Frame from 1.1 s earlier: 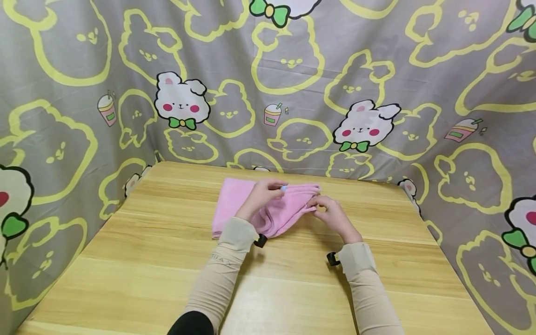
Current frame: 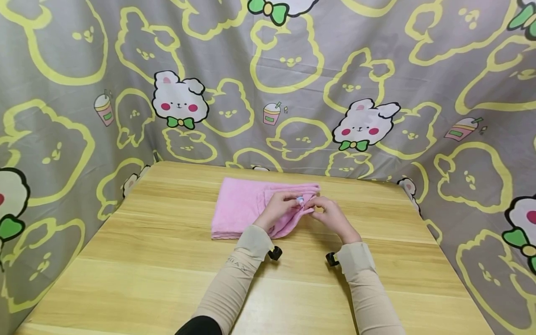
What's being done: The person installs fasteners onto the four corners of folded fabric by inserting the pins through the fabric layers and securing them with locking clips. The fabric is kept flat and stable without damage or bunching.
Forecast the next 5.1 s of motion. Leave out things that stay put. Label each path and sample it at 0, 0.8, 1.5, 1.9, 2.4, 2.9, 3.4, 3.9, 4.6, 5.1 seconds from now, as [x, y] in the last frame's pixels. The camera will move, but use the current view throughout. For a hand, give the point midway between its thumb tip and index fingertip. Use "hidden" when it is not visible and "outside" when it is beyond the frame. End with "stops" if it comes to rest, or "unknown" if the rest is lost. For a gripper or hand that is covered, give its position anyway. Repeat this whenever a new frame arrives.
small blue fastener clip: [300, 200] [302, 204] [301, 204] [304, 210] [309, 223] [310, 228] stops
left hand: [303, 199] [304, 203] [304, 204] [286, 190] [257, 181] [240, 178] [221, 183] [218, 197] [219, 202] [219, 202]
right hand: [307, 212] [307, 211] [308, 210] [314, 211] [320, 226] [325, 237] [313, 201] [278, 186] [270, 195] [273, 201]

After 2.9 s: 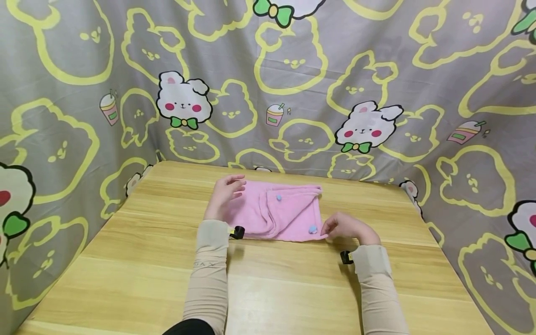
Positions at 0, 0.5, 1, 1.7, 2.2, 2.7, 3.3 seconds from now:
left hand: [243, 178] [224, 183] [220, 197] [222, 203] stops
right hand: [327, 238] [316, 202] [280, 187] [272, 196] [275, 201] [290, 198] unknown

